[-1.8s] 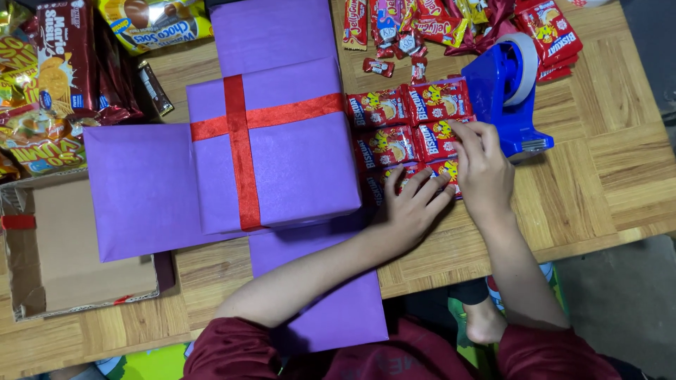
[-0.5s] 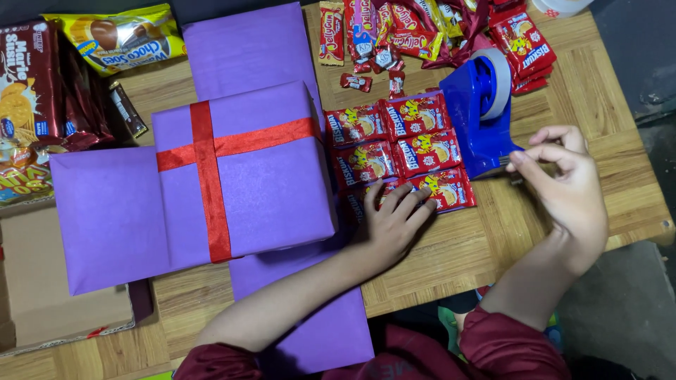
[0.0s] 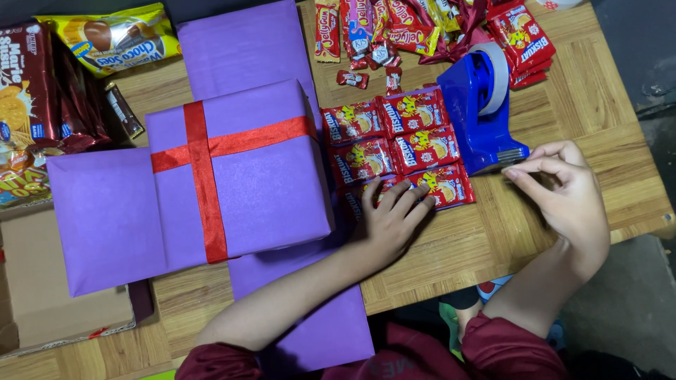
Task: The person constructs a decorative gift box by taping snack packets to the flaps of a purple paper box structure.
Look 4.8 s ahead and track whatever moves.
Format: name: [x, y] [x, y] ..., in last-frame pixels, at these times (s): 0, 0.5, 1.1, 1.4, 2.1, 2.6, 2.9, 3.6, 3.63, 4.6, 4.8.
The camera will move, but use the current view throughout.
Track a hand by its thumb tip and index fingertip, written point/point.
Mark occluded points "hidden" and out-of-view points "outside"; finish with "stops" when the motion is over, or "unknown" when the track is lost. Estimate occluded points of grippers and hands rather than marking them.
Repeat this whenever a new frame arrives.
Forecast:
small piece of clear tape: [505, 171] [510, 172] [457, 208] [450, 210] [446, 208] [450, 205] [447, 205] hidden hidden hidden hidden
left hand: [425, 213]/[430, 195] [421, 211]/[427, 196] [420, 216]/[429, 197] [416, 224]/[431, 195] [427, 210]/[442, 198] [429, 206]/[440, 197] [429, 207]/[440, 198] [432, 209]/[440, 201] [432, 210]/[440, 201] [428, 214]/[434, 197] [426, 219]/[435, 197]
right hand: [510, 174]/[513, 169] [515, 177]/[519, 171] [467, 213]/[462, 204] [452, 208]/[470, 167] [451, 210]/[481, 167] [452, 207]/[471, 180] [442, 209]/[455, 190] [456, 196]/[456, 185] [454, 189]/[454, 174] [411, 91]/[410, 70] [410, 82]/[404, 55]

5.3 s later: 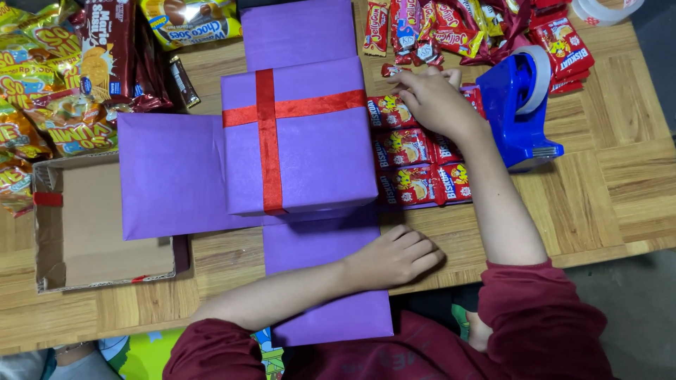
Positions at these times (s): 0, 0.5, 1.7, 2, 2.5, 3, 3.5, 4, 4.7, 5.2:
left hand: [429, 263]/[441, 251] [423, 259]/[413, 255] [389, 227]/[404, 202] [402, 235]/[414, 213] [406, 236]/[424, 211] [439, 221]/[462, 193] [438, 222]/[460, 194] [435, 223]/[459, 195] [429, 218]/[458, 200] [433, 223]/[455, 197]
right hand: [398, 92]/[391, 80] [400, 94]/[393, 77] [450, 87]/[444, 76] [448, 88]/[444, 77] [456, 87]/[443, 78] [457, 88]/[450, 76] [462, 87]/[450, 75] [451, 87]/[443, 73] [439, 111]/[438, 102] [463, 129]/[470, 116]

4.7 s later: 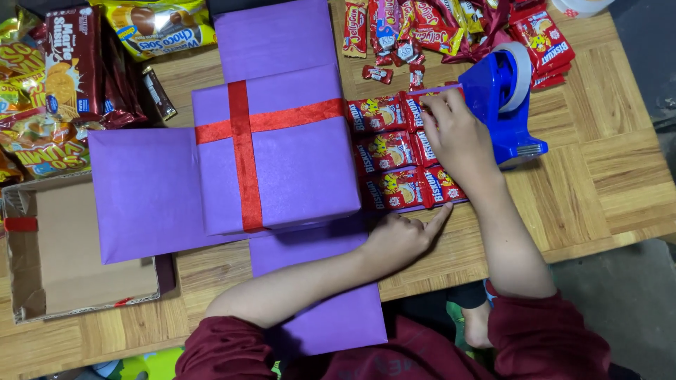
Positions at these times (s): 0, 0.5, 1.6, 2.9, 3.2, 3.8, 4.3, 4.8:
left hand: [420, 223]/[449, 204] [424, 227]/[446, 200] [421, 222]/[448, 206] [423, 227]/[445, 201] [423, 227]/[444, 202] [400, 236]/[417, 226] [394, 231]/[389, 230] [393, 232]/[393, 214]
right hand: [424, 115]/[423, 105] [450, 133]/[456, 119] [454, 128]/[432, 116] [437, 113]/[424, 80] [433, 116]/[420, 85] [419, 136]/[391, 140] [427, 133]/[412, 141] [434, 134]/[414, 137]

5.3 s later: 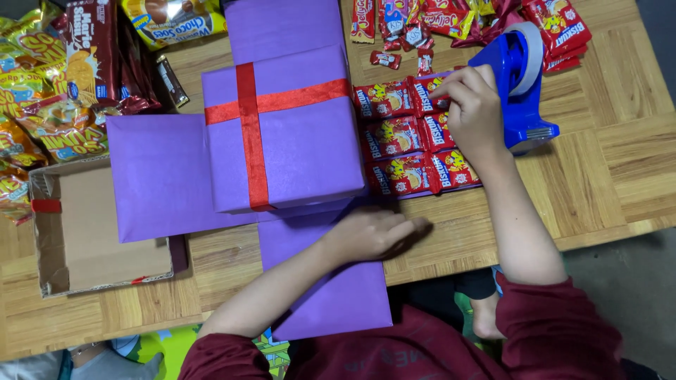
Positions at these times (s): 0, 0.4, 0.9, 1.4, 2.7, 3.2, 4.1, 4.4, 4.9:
left hand: [409, 231]/[421, 217] [408, 231]/[426, 224] [407, 227]/[422, 219] [404, 226]/[422, 206] [398, 227]/[417, 210] [392, 220]/[405, 198] [432, 222]/[458, 197] [435, 211]/[460, 183] [431, 216]/[455, 190]
right hand: [451, 96]/[435, 99] [452, 87]/[437, 76] [446, 89]/[428, 71] [382, 87]/[385, 85] [419, 129]/[405, 154] [455, 101]/[435, 115] [457, 97]/[437, 95] [456, 96]/[437, 95] [444, 103]/[444, 129]

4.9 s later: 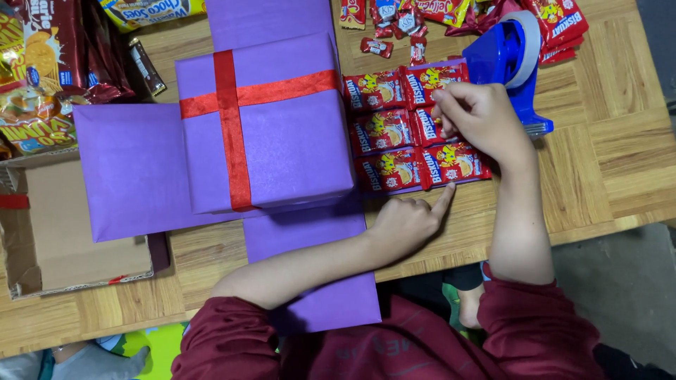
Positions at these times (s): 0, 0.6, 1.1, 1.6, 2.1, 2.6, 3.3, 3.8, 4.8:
red Biskuat biscuit packet: [557, 17] [557, 17] [557, 17] [557, 17] [557, 17] [552, 16] [545, 15] [506, 0] [392, 116]
left hand: [424, 210]/[450, 184] [425, 209]/[450, 182] [424, 212]/[449, 184] [424, 211]/[449, 184] [430, 214]/[451, 188] [525, 107]/[544, 63] [513, 38]/[511, 6] [450, 114]/[456, 97] [404, 210]/[410, 205]
right hand: [441, 94]/[440, 122] [439, 99]/[443, 109] [417, 97]/[423, 64] [422, 88]/[422, 56] [429, 86]/[426, 56] [535, 3]/outside [536, 43]/outside [469, 74]/[481, 29] [418, 120]/[383, 94]

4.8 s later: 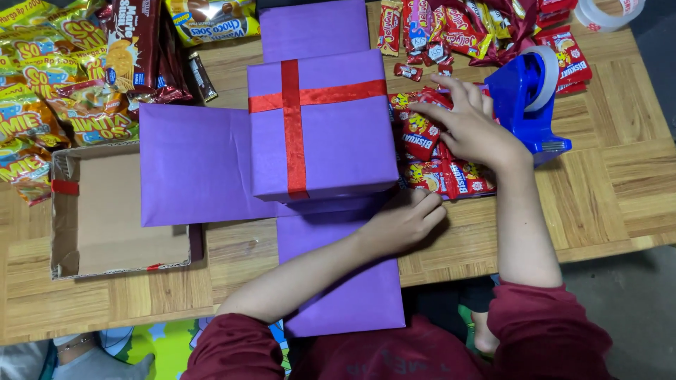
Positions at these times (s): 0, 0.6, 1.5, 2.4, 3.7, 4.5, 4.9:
red Biskuat biscuit packet: [423, 129] [423, 201] [380, 249] [252, 192] [248, 198] stops
red Biskuat biscuit packet: [558, 5] [558, 5] [558, 5] [558, 5] [558, 5] [557, 1] [490, 87]
left hand: [429, 216]/[435, 211] [410, 229]/[408, 224] [367, 237]/[370, 220] [234, 183]/[244, 171] [524, 122]/[527, 105] [501, 84]/[501, 64] [497, 115]/[498, 82]
right hand: [444, 135]/[414, 110] [430, 224]/[416, 180] [398, 244]/[389, 225] [336, 252]/[337, 248] [593, 38]/[586, 33] [546, 5]/outside [503, 119]/[505, 77]

